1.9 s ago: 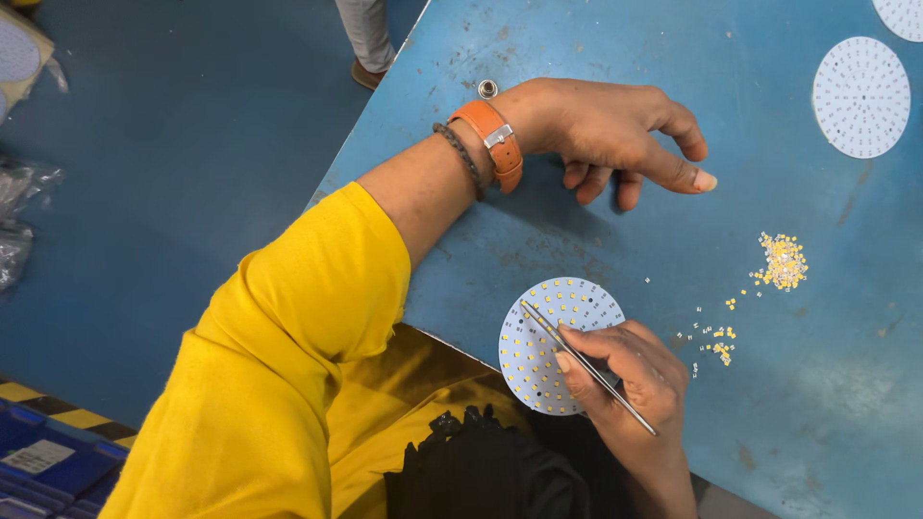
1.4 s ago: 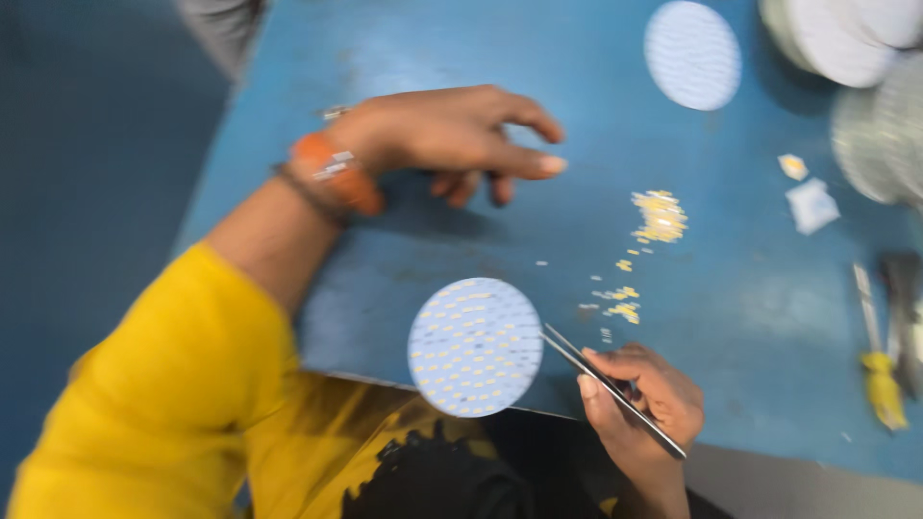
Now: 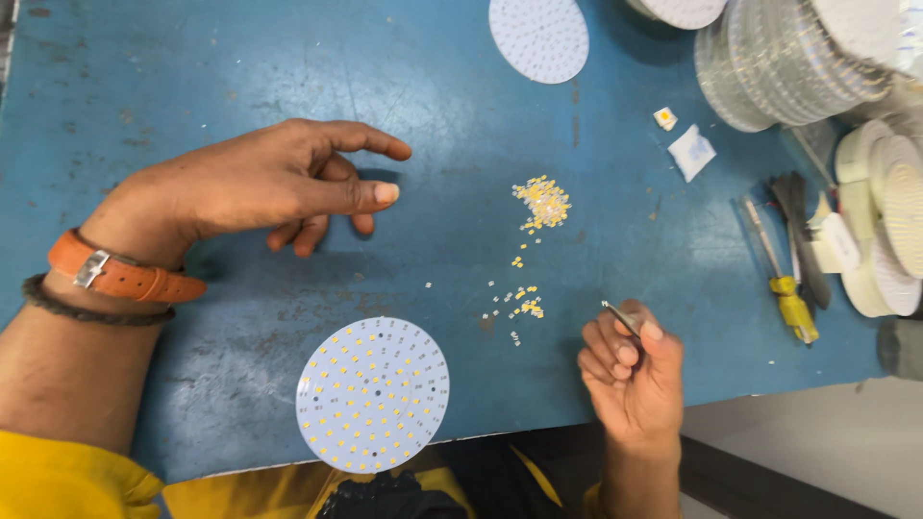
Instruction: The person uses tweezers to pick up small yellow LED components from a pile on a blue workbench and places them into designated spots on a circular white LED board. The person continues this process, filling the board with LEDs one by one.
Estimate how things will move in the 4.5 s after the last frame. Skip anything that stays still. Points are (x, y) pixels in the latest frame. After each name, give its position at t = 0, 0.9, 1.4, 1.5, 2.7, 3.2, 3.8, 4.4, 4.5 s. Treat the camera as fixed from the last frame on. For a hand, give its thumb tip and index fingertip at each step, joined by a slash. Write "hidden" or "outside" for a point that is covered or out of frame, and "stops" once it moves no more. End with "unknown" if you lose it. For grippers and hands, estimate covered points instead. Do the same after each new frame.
metal tweezers: (623, 319) (543, 394) (538, 372) (539, 372) (596, 350) (597, 368) (540, 427) (599, 360) (571, 378)
left hand: (401, 196)/(407, 156) (422, 179)/(417, 140) (421, 184)/(414, 137) (420, 180)/(416, 137) (395, 193)/(398, 153) (391, 191)/(406, 149) (404, 184)/(402, 139) (391, 191)/(405, 152) (392, 192)/(406, 152)
right hand: (645, 328)/(629, 331) (519, 396)/(520, 372) (518, 385)/(507, 353) (519, 386)/(508, 356) (567, 334)/(571, 318) (565, 358)/(569, 345) (504, 422)/(522, 409) (577, 334)/(592, 329) (555, 357)/(571, 349)

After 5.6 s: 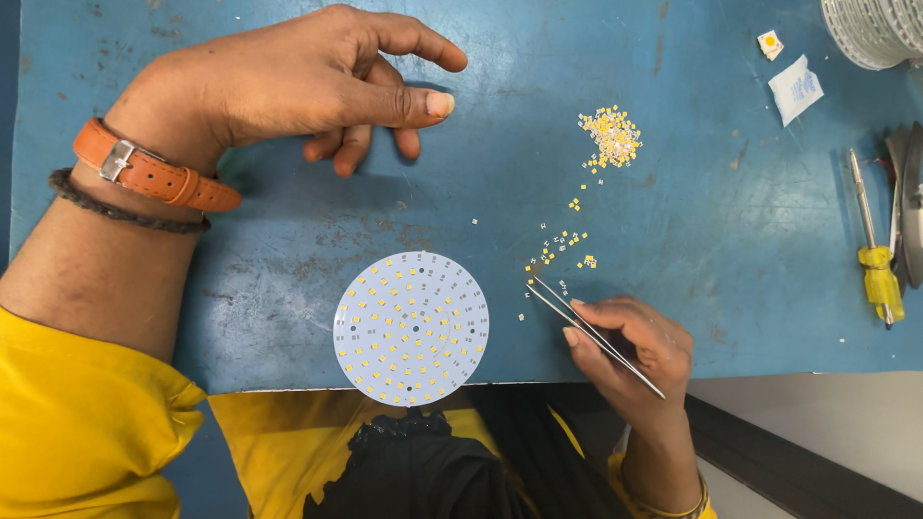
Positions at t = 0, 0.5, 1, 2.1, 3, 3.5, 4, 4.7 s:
metal tweezers: (597, 339) (598, 347) (543, 422) (613, 322) (583, 398) (558, 413) (593, 337) (591, 339)
left hand: (446, 111)/(458, 66) (447, 114)/(459, 68) (460, 99)/(458, 54) (440, 117)/(456, 72) (453, 105)/(464, 62) (452, 105)/(454, 61) (447, 115)/(459, 66) (449, 112)/(462, 66)
right hand: (569, 327)/(583, 308) (569, 334)/(582, 316) (515, 396)/(533, 391) (587, 304)/(598, 291) (551, 370)/(565, 363) (524, 399)/(539, 383) (567, 321)/(578, 305) (563, 323)/(575, 307)

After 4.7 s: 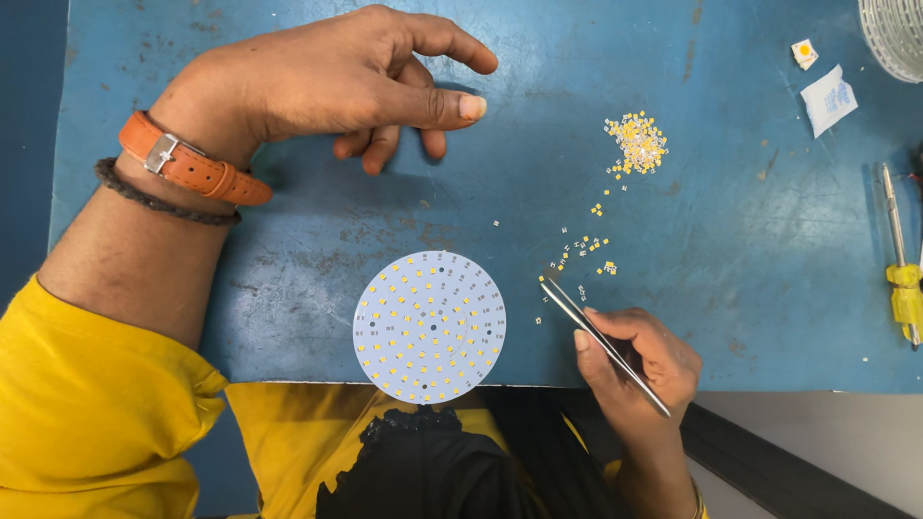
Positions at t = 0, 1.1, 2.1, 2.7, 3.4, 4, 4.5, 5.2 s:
metal tweezers: (606, 346) (548, 438) (617, 337) (550, 445) (564, 441) (605, 366) (518, 292) (787, 307)
round white LED board: (430, 327) (430, 327) (430, 327) (430, 327) (430, 327) (432, 328) (387, 253) (387, 253)
left hand: (475, 114)/(488, 67) (482, 106)/(480, 56) (472, 119)/(485, 70) (485, 100)/(485, 59) (484, 99)/(475, 86) (483, 131)/(465, 131) outside unknown
right hand: (578, 328)/(591, 312) (523, 408)/(542, 411) (591, 317)/(605, 303) (524, 414)/(541, 413) (542, 422)/(558, 409) (634, 375)/(618, 384) (549, 312)/(541, 328) (803, 325)/(818, 247)

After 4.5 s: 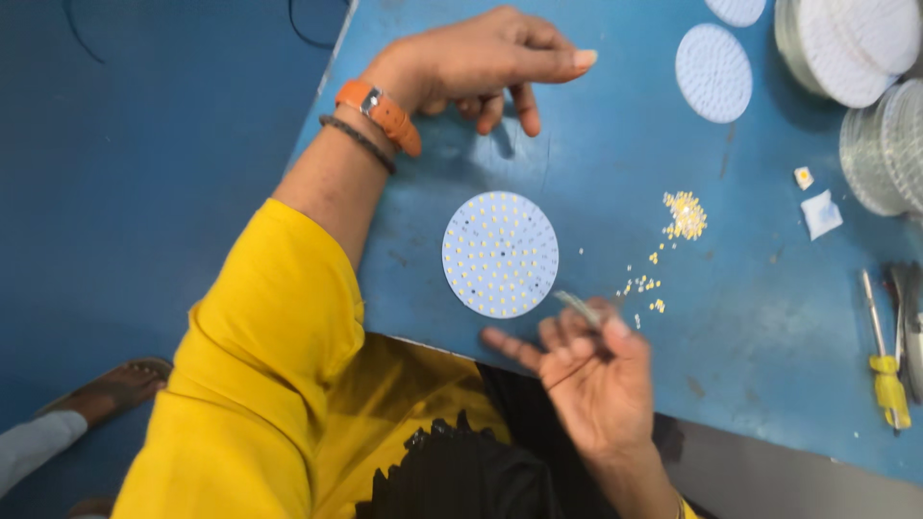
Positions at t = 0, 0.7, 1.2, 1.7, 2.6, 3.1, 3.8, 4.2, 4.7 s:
metal tweezers: (584, 311) (796, 364) (756, 358) (610, 409) (605, 257) (692, 244) (837, 269) (788, 337) (730, 362)
round white LED board: (500, 254) (500, 254) (500, 254) (500, 254) (484, 249) (570, 267) (604, 275) (590, 274) (594, 272)
pile of small yellow LEDs: (685, 216) (685, 216) (685, 216) (685, 216) (685, 216) (739, 245) (740, 234) stops
right hand: (610, 331)/(600, 344) (811, 377)/(819, 319) (770, 348)/(762, 304) (588, 448)/(580, 396) (571, 264)/(587, 211) (659, 243)/(674, 208) (870, 216)/(827, 192) (852, 368)/(792, 313) (769, 356)/(720, 331)

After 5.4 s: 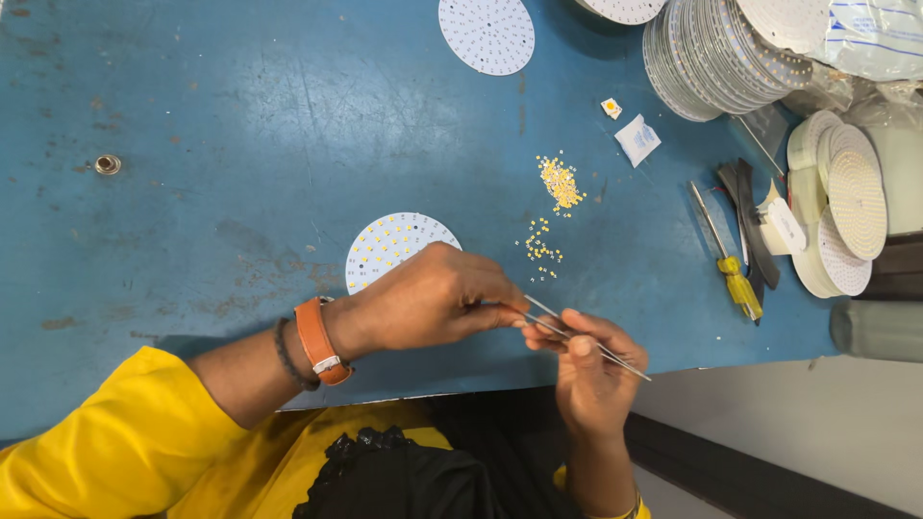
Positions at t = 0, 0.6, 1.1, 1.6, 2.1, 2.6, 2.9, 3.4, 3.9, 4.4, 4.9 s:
metal tweezers: (586, 340) (571, 358) (668, 220) (582, 313) (554, 382) (560, 349) (557, 348) (559, 345) (528, 390) (544, 350) (577, 345)
round white LED board: (405, 271) (405, 271) (406, 281) (408, 283) (407, 292) stops
left hand: (509, 327)/(522, 308) (392, 119)/(397, 161) (418, 154)/(427, 175) (433, 165)/(440, 185) (436, 183)/(455, 198) (439, 205)/(455, 204) (437, 209)/(453, 207) (439, 210)/(452, 204) (451, 204)/(456, 201) (458, 203)/(462, 198) (445, 204)/(457, 202)
right hand: (580, 340)/(570, 313) (549, 350)/(556, 335) (672, 208)/(654, 194) (578, 311)/(561, 284) (532, 364)/(540, 353) (539, 331)/(547, 324) (537, 331)/(546, 322) (539, 329)/(547, 320) (504, 371)/(517, 365) (517, 351)/(523, 332) (550, 335)/(559, 322)

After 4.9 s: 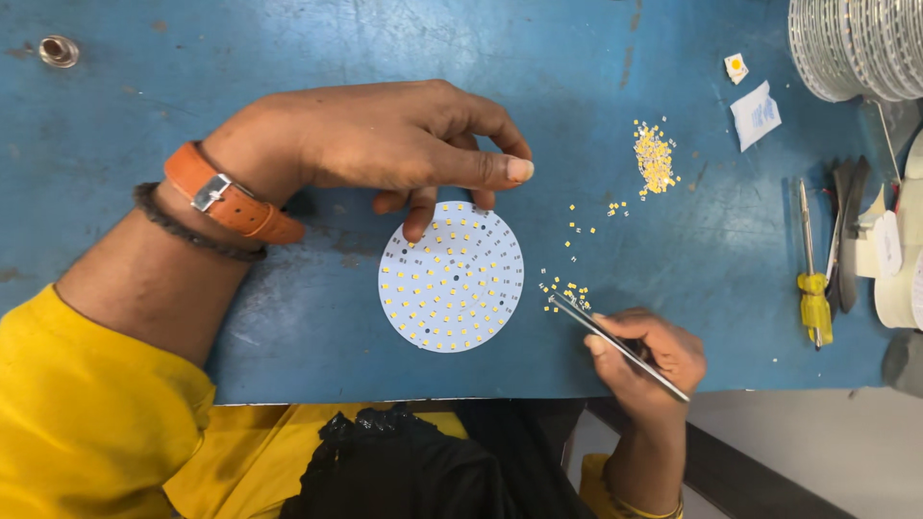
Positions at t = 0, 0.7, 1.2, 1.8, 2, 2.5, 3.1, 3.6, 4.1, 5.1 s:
metal tweezers: (620, 346) (607, 347) (608, 362) (612, 356) (618, 346) (614, 349) (568, 374) (611, 338) (579, 360) (607, 355)
round white LED board: (451, 277) (450, 277) (451, 280) (449, 281) (444, 292) (443, 301) stops
left hand: (517, 172)/(519, 163) (521, 175)/(520, 165) (524, 199)/(518, 175) (528, 200)/(526, 176) (528, 213)/(522, 192) (539, 229)/(531, 207) (535, 228)/(523, 206) (535, 230)/(525, 200) (531, 231)/(523, 209) (523, 231)/(515, 204)
right hand: (591, 329)/(603, 316) (579, 337)/(594, 321) (575, 346)/(586, 333) (580, 343)/(591, 323) (592, 330)/(605, 316) (583, 335)/(592, 322) (541, 362)/(553, 347) (585, 325)/(599, 310) (551, 358)/(558, 336) (579, 345)/(591, 326)

